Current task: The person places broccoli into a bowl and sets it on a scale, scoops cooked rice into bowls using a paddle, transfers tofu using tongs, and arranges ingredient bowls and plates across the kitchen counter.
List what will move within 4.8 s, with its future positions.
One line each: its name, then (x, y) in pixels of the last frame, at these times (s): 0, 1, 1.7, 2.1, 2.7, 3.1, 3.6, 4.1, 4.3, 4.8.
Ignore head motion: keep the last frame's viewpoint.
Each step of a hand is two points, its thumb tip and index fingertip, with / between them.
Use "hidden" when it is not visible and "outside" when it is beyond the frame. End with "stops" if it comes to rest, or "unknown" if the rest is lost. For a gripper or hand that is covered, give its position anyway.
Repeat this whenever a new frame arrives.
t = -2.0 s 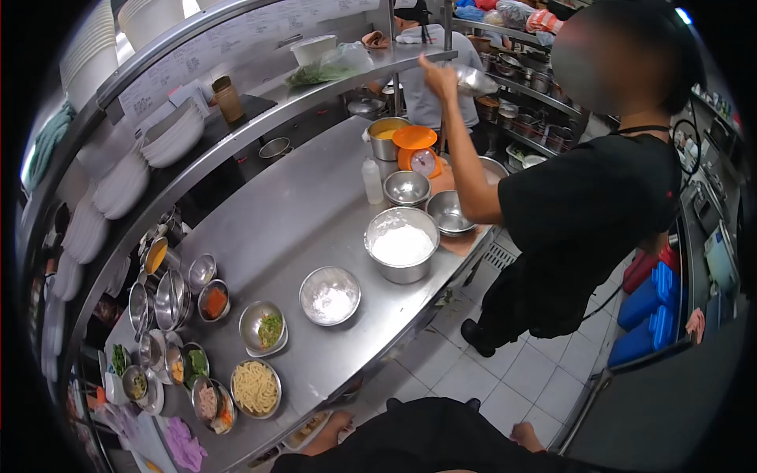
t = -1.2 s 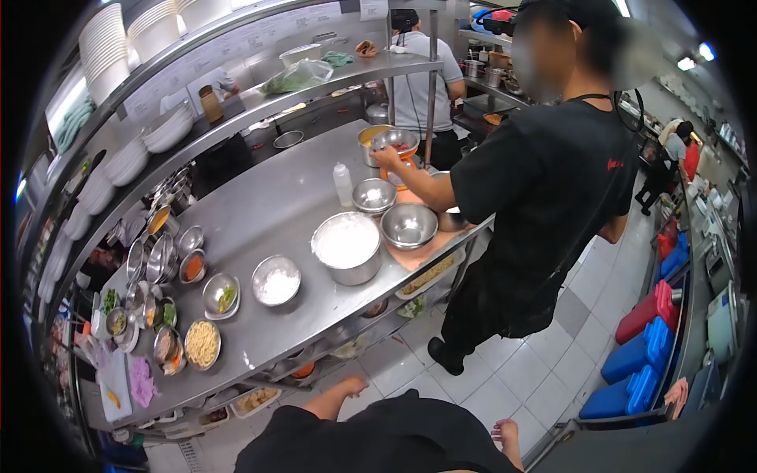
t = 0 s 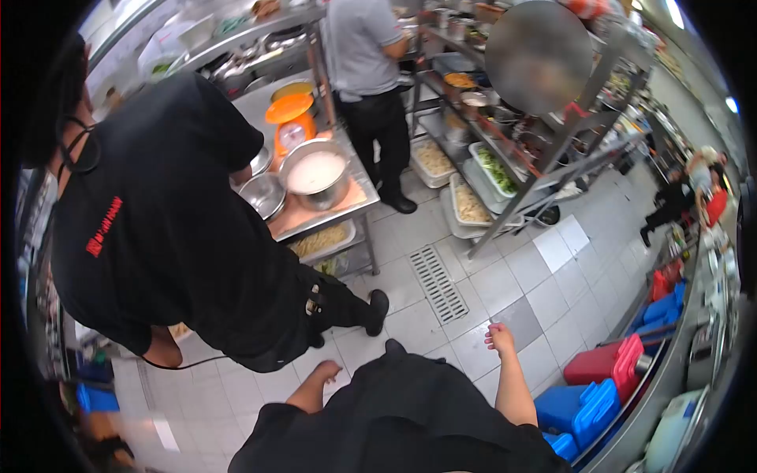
steel mixing bowl: (261, 196) (260, 199) (280, 269) (318, 316) (328, 299) (327, 295) stops
handful of broccoli florets: hidden hidden hidden hidden hidden (319, 262) (323, 267) (323, 293) stops
left hand: (343, 366)/(339, 372) (251, 208)/(241, 216) (257, 285)/(257, 292) (309, 325)/(309, 330) (313, 303)/(313, 307) (313, 302)/(313, 305) stops
right hand: (490, 325)/(489, 325) (426, 234)/(427, 236) (401, 272)/(404, 273) (341, 296)/(342, 294) (317, 276)/(312, 264) (312, 272)/(311, 264) (322, 269)/(320, 261) (314, 260)/(311, 251) (314, 252)/(310, 245) (326, 287)/(322, 280)

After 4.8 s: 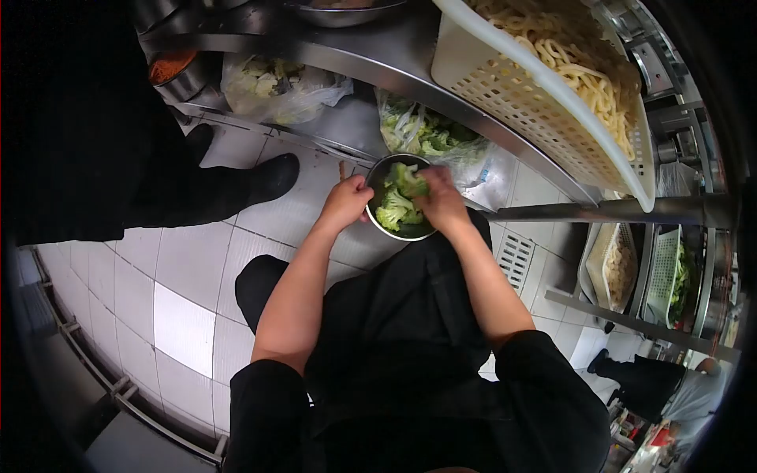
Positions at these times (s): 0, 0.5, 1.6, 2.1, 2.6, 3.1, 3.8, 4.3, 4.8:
steel mixing bowl: (403, 197) (404, 201) hidden hidden hidden hidden hidden hidden (335, 420)
handful of broccoli florets: (400, 201) (389, 212) hidden hidden hidden hidden hidden hidden (337, 419)
right hand: (417, 193)/(423, 172) (397, 191)/(393, 173) unknown

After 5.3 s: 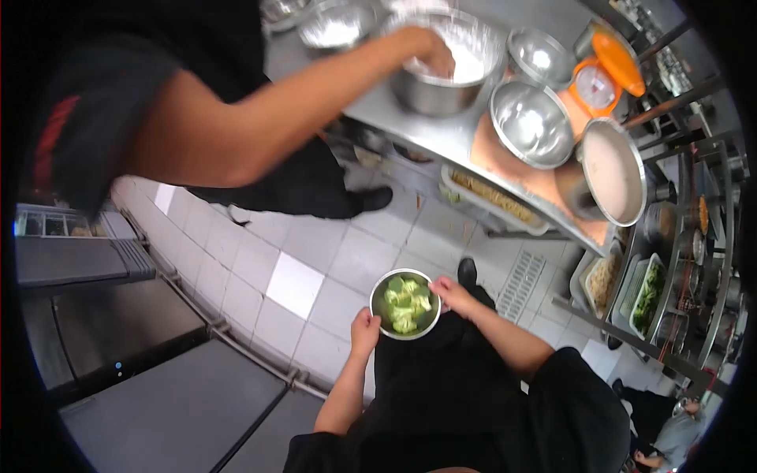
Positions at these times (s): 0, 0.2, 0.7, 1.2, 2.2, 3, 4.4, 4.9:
steel mixing bowl: (406, 304) (401, 318) (311, 281) (201, 270) (188, 68) (183, 64) (202, 62) (202, 62)
handful of broccoli florets: (406, 304) (401, 317) (315, 281) (205, 271) (190, 72) (186, 65) (204, 65) (204, 64)
white plate with rice and a bowl of chopped greens: hidden hidden hidden (205, 4) (205, 4) (205, 4) (210, 4) outside
left hand: (375, 313)/(375, 317) (363, 323)/(361, 326) (285, 299)/(287, 303) (193, 288)/(193, 294) (142, 139)/(147, 145) (196, 39)/(203, 43) (207, 17)/(214, 17) outside
right hand: (430, 282)/(434, 288) (432, 299)/(440, 300) (343, 265)/(352, 261) (218, 252)/(224, 249) (187, 77)/(188, 80) (183, 79)/(182, 82) (194, 87)/(199, 89) (187, 109)/(189, 110)

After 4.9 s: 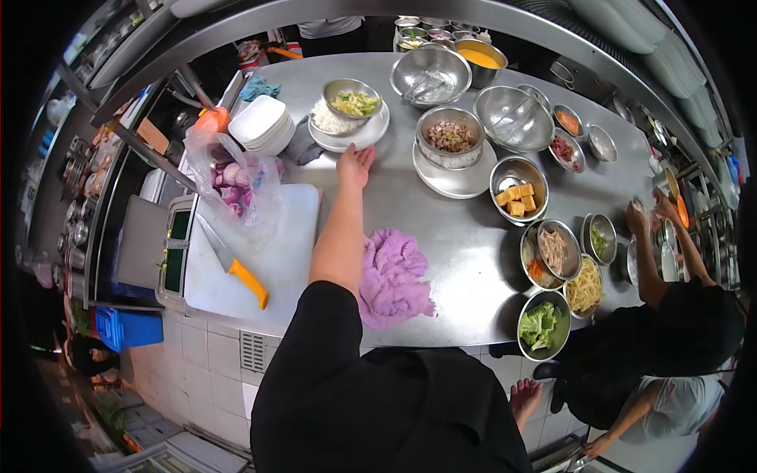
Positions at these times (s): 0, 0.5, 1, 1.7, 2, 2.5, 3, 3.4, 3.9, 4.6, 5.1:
white plate with rice and a bowl of chopped meat: (453, 151) (453, 152) (416, 131) (423, 123) (423, 123) (423, 123) (423, 123) (423, 123) (423, 123) hidden hidden
purple cloth: (394, 278) (394, 278) (394, 278) (355, 282) (369, 290) (369, 290) (369, 290) (369, 290) (369, 290) hidden hidden
small white dish: hidden hidden hidden (618, 0) (618, 0) (637, 7) hidden (441, 212) (433, 217) hidden hidden
left hand: (352, 141)/(359, 140) (433, 170)/(436, 174) (400, 152)/(403, 157) (358, 253)/(351, 224) (683, 69)/(665, 19) unknown
right hand: (543, 381)/(533, 380) (528, 381)/(518, 383) (489, 412)/(484, 417) (500, 384)/(495, 390) (508, 378)/(502, 382) (482, 409)/(475, 415) (501, 399)/(494, 402) (504, 401)/(496, 405) (488, 420)/(482, 421) outside outside

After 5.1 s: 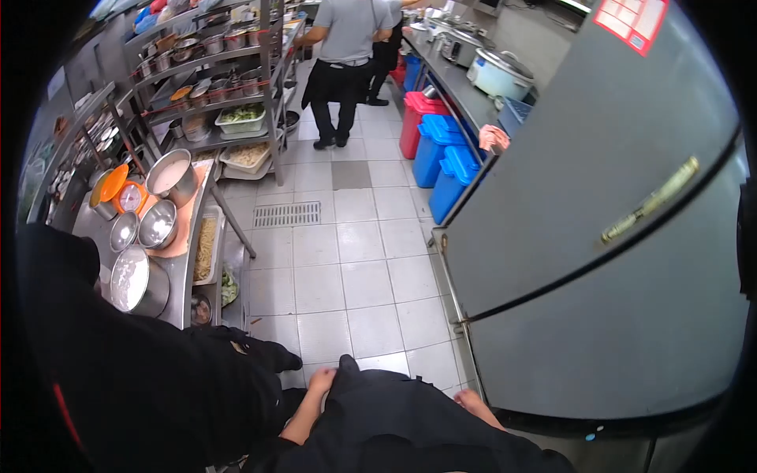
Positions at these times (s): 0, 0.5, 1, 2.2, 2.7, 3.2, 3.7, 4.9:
small steel bowl with rice grains: hidden hidden hidden (545, 122) (550, 140) (496, 86) (488, 100) (488, 100)
left hand: (334, 367)/(332, 370) (344, 317)/(338, 320) (367, 239)/(364, 240) (539, 105)/(534, 109) (545, 119)/(543, 122) (488, 72)/(487, 72) (474, 86)/(473, 90) (448, 15)/(444, 16)
right hand: (455, 392)/(453, 393) (458, 316)/(458, 319) (479, 269)/(478, 272) (457, 207)/(454, 210) (419, 194)/(415, 199) (458, 182)/(455, 186) (459, 188)/(455, 190) (435, 131)/(434, 131)

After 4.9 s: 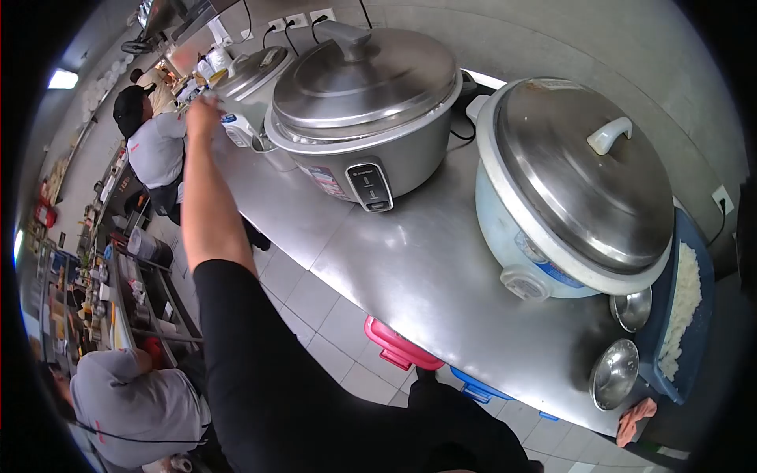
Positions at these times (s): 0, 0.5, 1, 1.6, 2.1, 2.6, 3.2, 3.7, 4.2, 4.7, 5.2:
small steel bowl with rice grains: (614, 374) (614, 374) (614, 374) (657, 354) (704, 270) (706, 264) (706, 259) (697, 279) (697, 287) stops
white rice paddle: hidden hidden outside (711, 383) (697, 350) (681, 321) (674, 359) (693, 358) (696, 317) (687, 356) (687, 364)
right hand: (534, 449)/(532, 450) (551, 452)/(547, 451) outside (705, 396)/(703, 394) (704, 296)/(701, 293) (686, 334)/(684, 331) (674, 365)/(674, 367) (694, 356)/(690, 358) (700, 323)/(700, 310) (691, 355)/(689, 356) (689, 361)/(686, 361)

